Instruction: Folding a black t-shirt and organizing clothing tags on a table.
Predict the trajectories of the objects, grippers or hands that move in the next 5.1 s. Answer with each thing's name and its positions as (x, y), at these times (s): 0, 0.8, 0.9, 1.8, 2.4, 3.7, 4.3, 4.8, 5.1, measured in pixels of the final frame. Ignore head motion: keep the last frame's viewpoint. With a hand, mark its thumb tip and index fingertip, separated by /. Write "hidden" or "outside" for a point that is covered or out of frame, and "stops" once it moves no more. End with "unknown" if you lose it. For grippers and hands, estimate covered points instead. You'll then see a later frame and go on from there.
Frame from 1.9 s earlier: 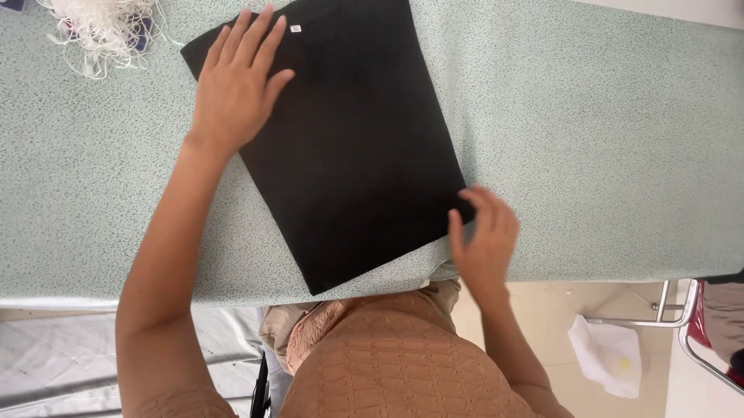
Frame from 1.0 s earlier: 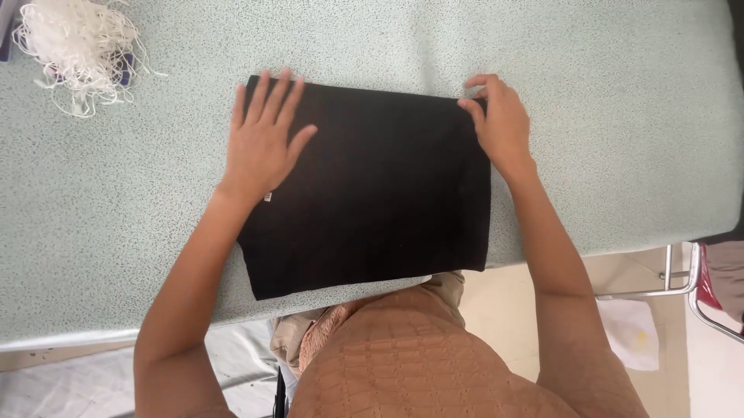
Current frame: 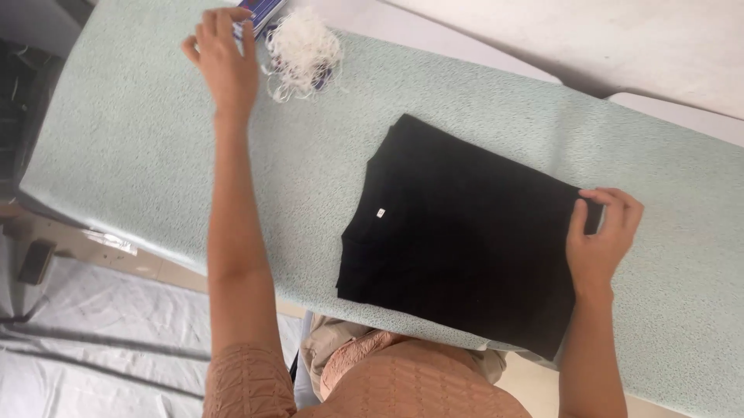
bundle of white tag strings: (302, 51) (302, 51) (302, 51) (290, 47) (337, 1) (361, 62) stops
blue clothing tag: hidden outside outside (211, 72) (205, 75) (252, 62) (227, 58) (235, 59) (185, 58)
blue clothing tag: hidden hidden hidden hidden (250, 59) (268, 66) (244, 41) (278, 8) (239, 5)
small bunch of blue clothing tags: hidden hidden hidden hidden (294, 71) (283, 12) (277, 17) outside hidden
left hand: (245, 20)/(246, 17) outside outside (221, 68)/(214, 54) (212, 67)/(211, 45) (282, 85)/(241, 67) (248, 58)/(247, 49) (245, 50)/(232, 40) (178, 52)/(196, 50)
right hand: (585, 201)/(584, 194) (582, 201)/(577, 195) (565, 197)/(560, 194) (277, 73)/(267, 10) outside (289, 22)/(293, 15) (292, 30)/(294, 1) (282, 1)/outside outside

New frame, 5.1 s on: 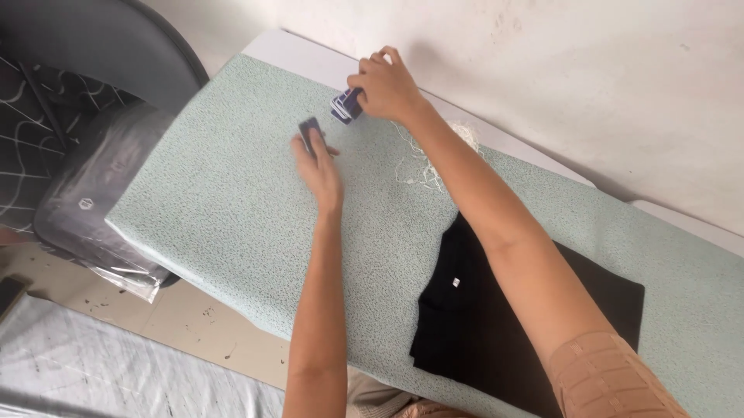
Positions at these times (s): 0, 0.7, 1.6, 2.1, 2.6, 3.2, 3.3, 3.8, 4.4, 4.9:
bundle of white tag strings: (448, 149) (448, 149) (471, 149) (439, 163) (433, 155) (448, 162) (444, 160) (438, 153) (428, 151) (443, 162)
blue clothing tag: (312, 137) (312, 140) (381, 137) (335, 128) (406, 154) (448, 150) (439, 152) (414, 145) (399, 133) (435, 152)
left hand: (312, 132)/(320, 131) (314, 138)/(315, 123) (392, 127)/(386, 123) (347, 124)/(342, 111) (421, 160)/(415, 151) (465, 155)/(465, 148) (454, 157)/(456, 151) (438, 152)/(432, 143) (424, 144)/(416, 139) (450, 167)/(445, 145)
right hand: (358, 93)/(354, 92) (407, 198)/(412, 184) (561, 62)/(563, 70) (468, 132)/(464, 135) (455, 127)/(458, 127) (512, 109)/(510, 109) (542, 101)/(537, 109) (477, 150)/(481, 130) (498, 109)/(500, 113) (472, 116)/(474, 116)

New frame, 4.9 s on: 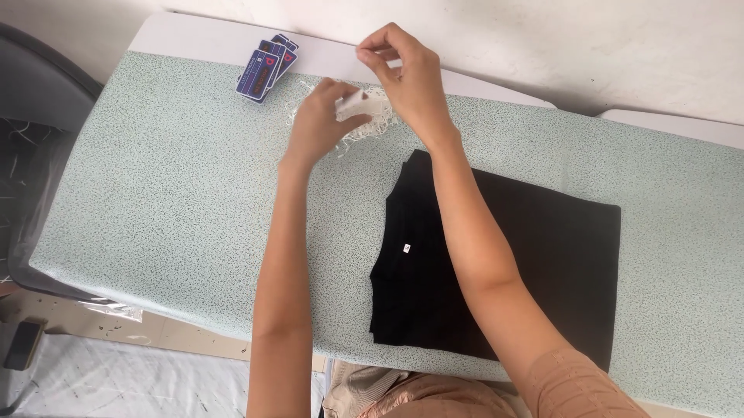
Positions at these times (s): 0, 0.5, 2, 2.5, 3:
bundle of white tag strings: (360, 114) (342, 92) (335, 116) (333, 117) (347, 115)
blue clothing tag: (351, 104) (292, 66) (270, 63) (260, 54) (326, 84)
left hand: (371, 117)/(361, 94) (313, 60)/(316, 60) (297, 52)/(293, 57) (297, 41)/(294, 38) (345, 85)/(341, 66)
right hand: (357, 52)/(362, 53) (385, 48)/(392, 41) (359, 58)/(357, 54) (346, 78)/(341, 72) (357, 48)/(348, 43)

